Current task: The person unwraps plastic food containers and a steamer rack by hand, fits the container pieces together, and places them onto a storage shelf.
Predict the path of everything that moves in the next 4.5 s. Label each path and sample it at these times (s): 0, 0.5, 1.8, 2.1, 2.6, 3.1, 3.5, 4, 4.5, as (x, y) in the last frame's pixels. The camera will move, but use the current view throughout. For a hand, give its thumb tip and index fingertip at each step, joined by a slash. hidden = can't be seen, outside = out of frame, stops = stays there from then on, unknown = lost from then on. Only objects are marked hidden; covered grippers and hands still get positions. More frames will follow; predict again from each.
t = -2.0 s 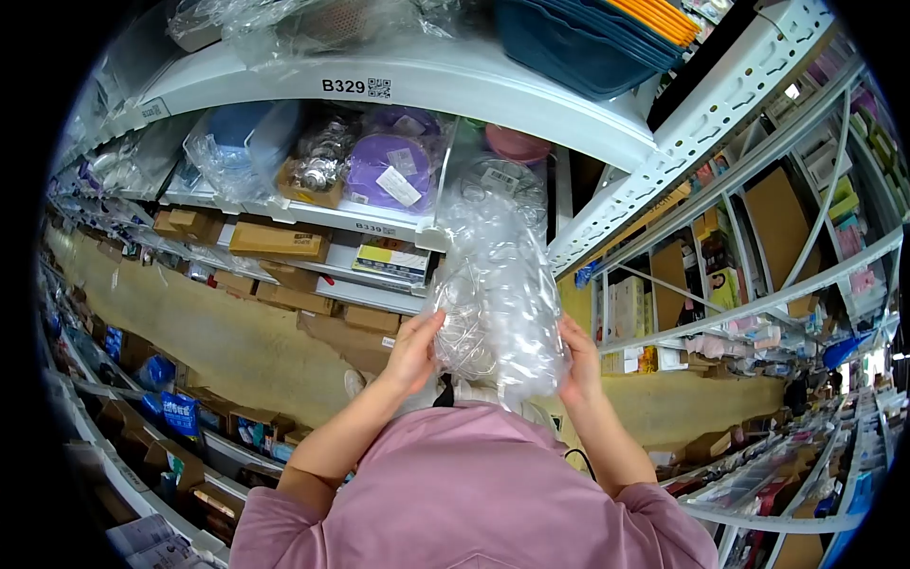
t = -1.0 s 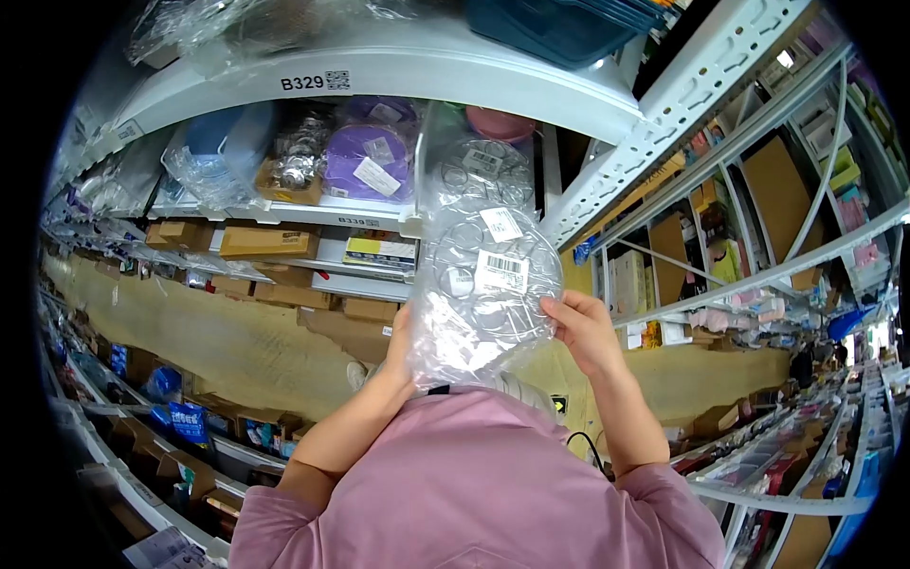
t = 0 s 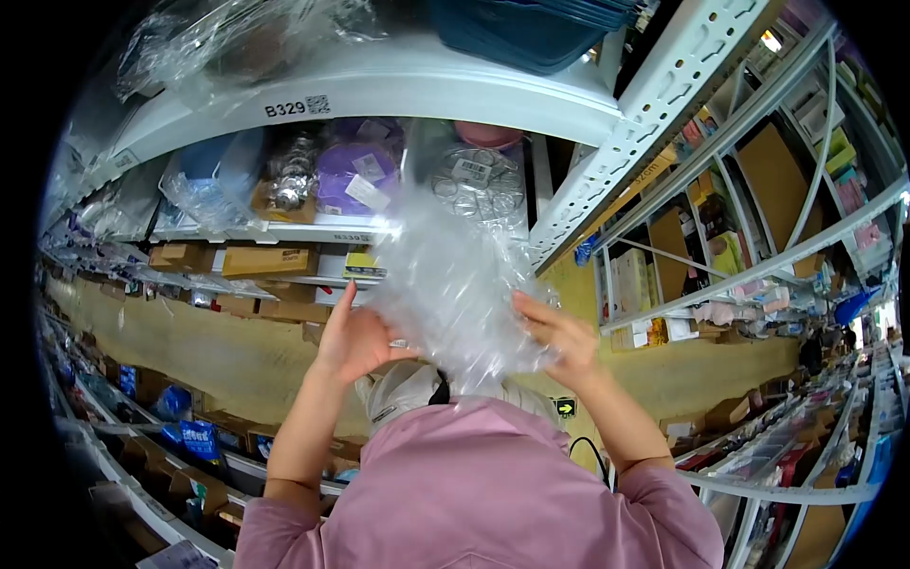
wire steamer racks in clear plastic bags: (458, 292) (449, 321) (432, 327) (416, 329) (408, 338) (439, 347) (443, 340) (435, 342) (443, 339)
wire steamer rack in clear plastic bag: (478, 182) (478, 182) (478, 182) (478, 182) (458, 200) (465, 291) (471, 297) (450, 300) (456, 306)
left hand: (354, 284)/(410, 285) (409, 322)/(410, 293) (413, 363)/(397, 323) (389, 364)/(377, 327) (388, 368)/(369, 330) (422, 360)/(402, 315) (449, 344)/(418, 299) (441, 360)/(408, 309) (426, 360)/(404, 316)
right hand: (529, 327)/(536, 318) (523, 331)/(505, 315) (467, 338)/(466, 317) (482, 226)/(508, 194) (491, 196)/(497, 197) (542, 323)/(540, 315) (519, 356)/(500, 361) (503, 360)/(485, 350) (515, 355)/(499, 324)

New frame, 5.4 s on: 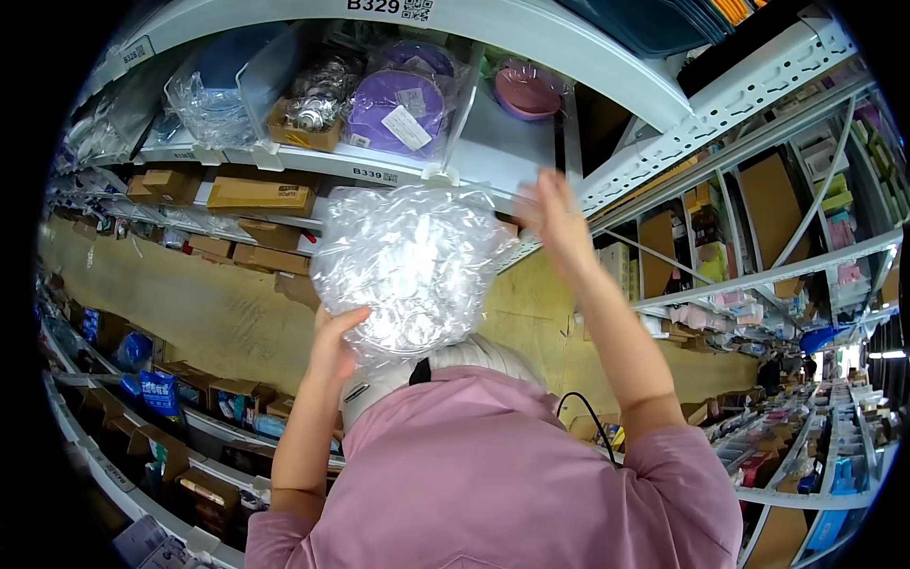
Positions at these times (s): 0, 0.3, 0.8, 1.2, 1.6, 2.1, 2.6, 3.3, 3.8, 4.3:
wire steamer racks in clear plastic bags: (405, 292) (353, 298) (352, 296) (356, 294) (337, 293) (340, 288) (347, 289) (367, 291) (368, 291) (495, 239)
wire steamer rack in clear plastic bag: (412, 265) (358, 276) (359, 275) (368, 271) (347, 273) (350, 267) (355, 268) (381, 268) (383, 271) (512, 225)
stack of pink and purple plastic dishes: (528, 92) (527, 90) (519, 136) (514, 133) (514, 136) (507, 140) (507, 140) (502, 150) (533, 228) (694, 380)
purple dish holder in clear plastic bag: (529, 67) (529, 67) (529, 67) (529, 67) (529, 67) (525, 84) (527, 86) (535, 108) (571, 146) (711, 255)
left hand: (365, 310)/(361, 279) (307, 329)/(304, 296) (296, 315)/(305, 282) (304, 311)/(314, 283) (288, 316)/(301, 288) (290, 316)/(298, 283) (298, 310)/(307, 279) (316, 293)/(332, 272) (319, 291)/(334, 267) (459, 241)/(454, 215)
right hand: (537, 182)/(538, 174) (519, 116)/(520, 105) (523, 166)/(526, 158) (517, 167)/(512, 160) (512, 168)/(510, 163) (551, 104)/(565, 89) (550, 118)/(546, 115) (547, 152)/(541, 143) (593, 228)/(587, 197) (718, 347)/(721, 322)

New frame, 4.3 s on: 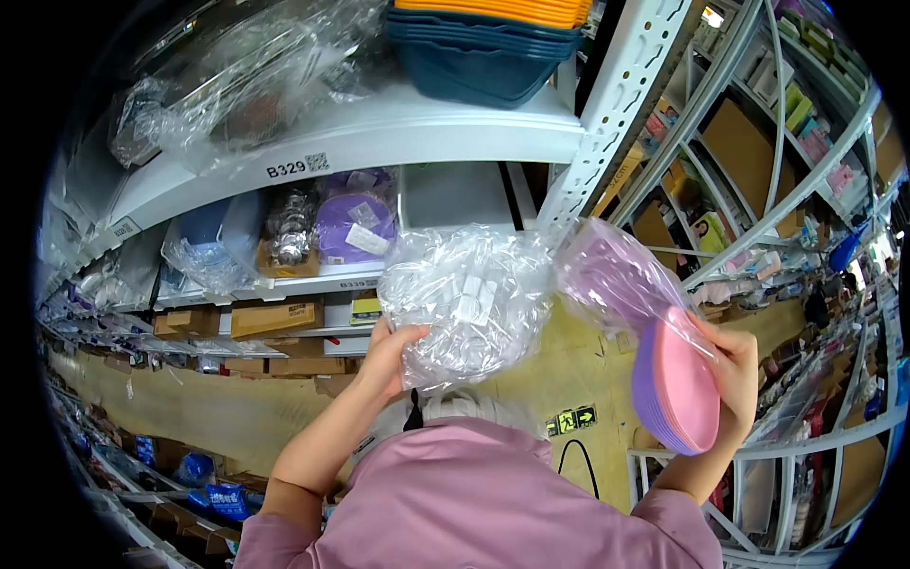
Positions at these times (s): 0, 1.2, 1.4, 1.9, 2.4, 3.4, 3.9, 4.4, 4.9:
wire steamer racks in clear plastic bags: (458, 316) (459, 218) (459, 213) stops
wire steamer rack in clear plastic bag: (469, 299) (469, 204) (466, 201) stops
stack of pink and purple plastic dishes: (677, 381) (678, 376) (666, 376) (648, 380) (586, 376) (555, 316) (521, 267) (503, 287) (460, 307)
purple dish holder in clear plastic bag: (619, 277) (639, 291) (623, 288) (606, 293) (497, 297) (390, 326) (436, 325) (460, 326) (448, 337)
left hand: (424, 330)/(421, 306) (470, 235)/(479, 218) (469, 231)/(476, 217) (503, 239)/(518, 212) (487, 338)/(453, 273) (370, 333)/(383, 311) (424, 330)/(424, 304) (451, 312)/(447, 291) (412, 306)/(456, 281)
right hand: (694, 341)/(688, 316) (692, 346)/(687, 329) (681, 345)/(675, 328) (669, 351)/(660, 329) (589, 334)/(575, 316) (573, 282)/(556, 287) (580, 246)/(576, 208) (555, 269)/(546, 223) (565, 346)/(556, 307)

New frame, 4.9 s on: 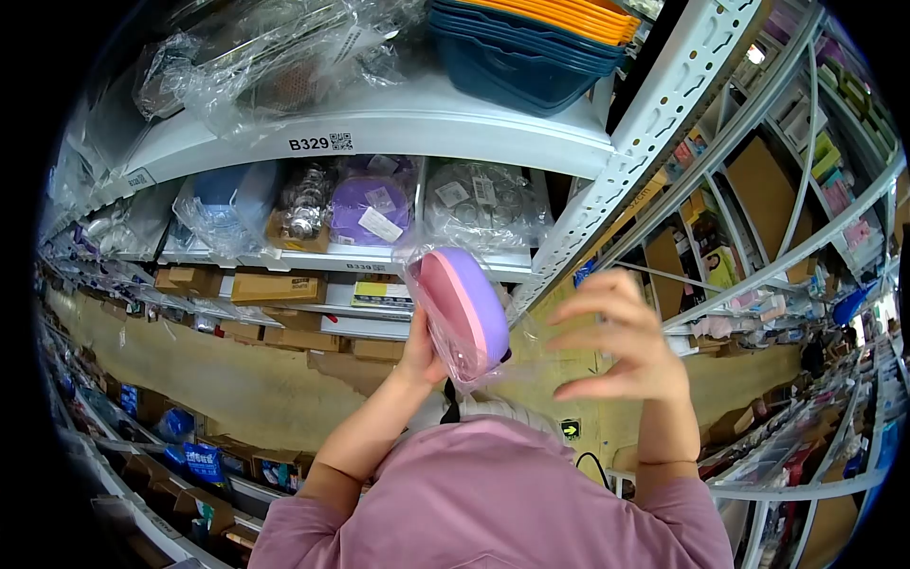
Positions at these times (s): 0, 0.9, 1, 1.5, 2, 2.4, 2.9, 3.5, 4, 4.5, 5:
stack of pink and purple plastic dishes: (464, 306) (476, 290) (487, 288) (478, 311) (483, 318) (500, 255) (490, 243) (481, 245) (461, 257) (497, 262) (496, 260)
purple dish holder in clear plastic bag: (448, 336) (439, 326) (448, 327) (442, 344) (461, 334) (482, 269) (468, 259) (467, 262) (455, 260) (478, 275) (486, 274)
left hand: (416, 298)/(464, 280) (416, 322)/(430, 283) (355, 322)/(373, 269) (353, 233)/(358, 231) (424, 310)/(432, 306) (449, 246)/(453, 239) (451, 242)/(451, 233) (453, 243)/(452, 233) (451, 245)/(451, 239) (442, 242)/(443, 236) (435, 246)/(439, 239)
right hand: (564, 364)/(561, 325) (483, 344)/(516, 276) (496, 334)/(525, 277) (495, 351)/(521, 289) (505, 347)/(523, 294) (525, 276)/(544, 242) (497, 264)/(510, 248) (495, 269)/(500, 261) (465, 241)/(471, 231) (548, 317)/(582, 279) (534, 273)/(542, 254)

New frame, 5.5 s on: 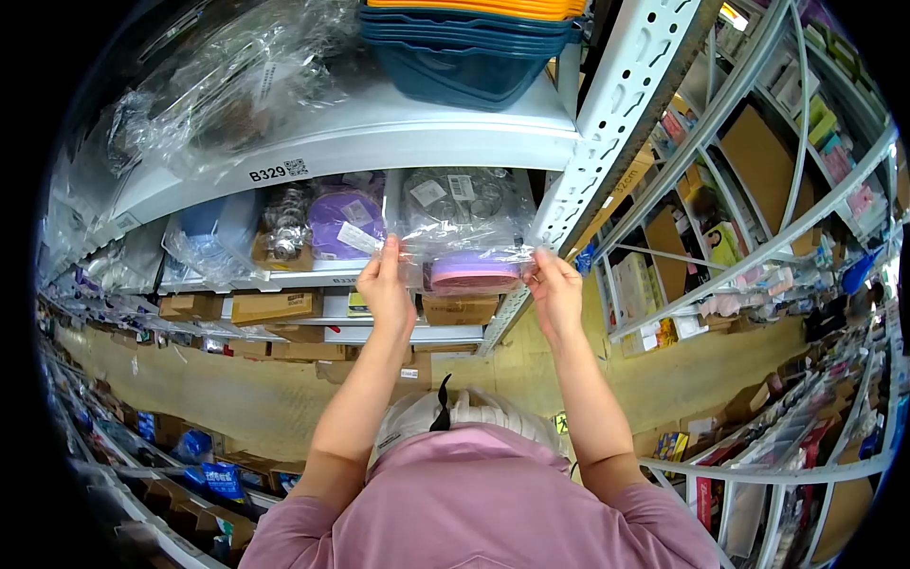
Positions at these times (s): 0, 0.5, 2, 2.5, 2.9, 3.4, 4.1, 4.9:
stack of pink and purple plastic dishes: (473, 270) (475, 278) (477, 284) (471, 278) (442, 308) (353, 299) (322, 271) (336, 236)
purple dish holder in clear plastic bag: (465, 284) (467, 292) (467, 298) (458, 294) (438, 351) (348, 333) (319, 306) (337, 267)
left hand: (390, 242)/(402, 246) (387, 253)/(389, 264) (449, 303)/(446, 275) (394, 281)/(393, 276) (358, 288)/(358, 289) (326, 332)/(298, 313) (318, 302)/(327, 297) (337, 264)/(346, 262)
right hand: (542, 252)/(534, 256) (540, 251)/(537, 259) (509, 287)/(511, 269) (508, 277)/(509, 256) (467, 300)/(491, 294) (376, 298)/(396, 286) (324, 260)/(329, 238) (346, 216)/(344, 206)

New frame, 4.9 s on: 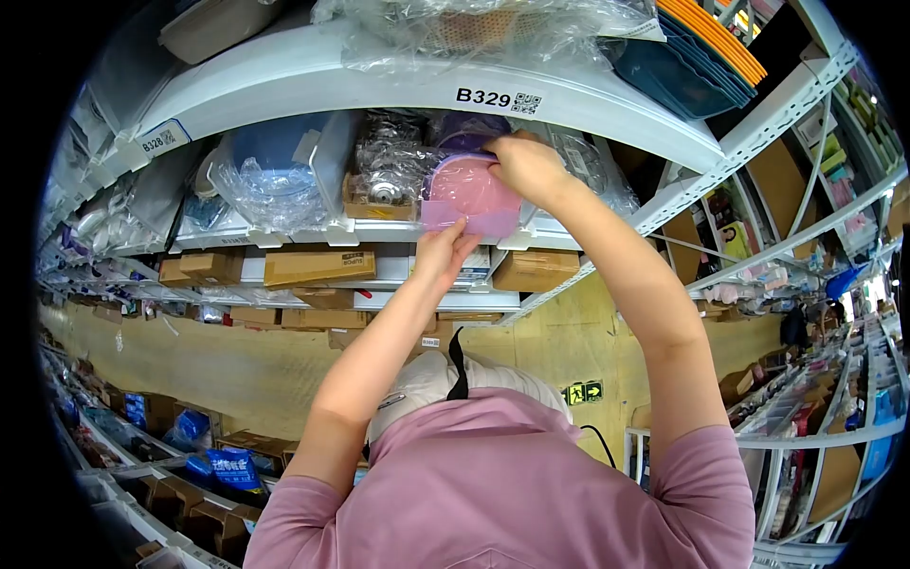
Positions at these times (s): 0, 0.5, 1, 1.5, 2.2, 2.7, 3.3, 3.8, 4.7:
stack of pink and purple plastic dishes: (471, 188) (472, 187) (478, 185) (480, 174) (479, 168) (486, 170) (482, 168) (479, 172) (489, 173)
purple dish holder in clear plastic bag: (468, 220) (468, 216) (473, 216) (475, 203) (472, 198) (476, 202) (468, 198) (465, 203) (476, 199)
left hand: (462, 218)/(466, 218) (449, 228)/(443, 229) (435, 223)/(421, 206) (438, 202)/(427, 194) (441, 192)/(430, 194) (451, 174)/(444, 142) (452, 169)/(441, 143) (444, 163)/(433, 156) (446, 199)/(475, 137)
right hand: (500, 168)/(492, 158) (504, 165)/(499, 162) (491, 244)/(531, 209) (485, 218)/(512, 198) (484, 215)/(507, 194) (488, 206)/(538, 165) (495, 196)/(534, 155) (494, 204)/(528, 163) (477, 225)/(524, 187)

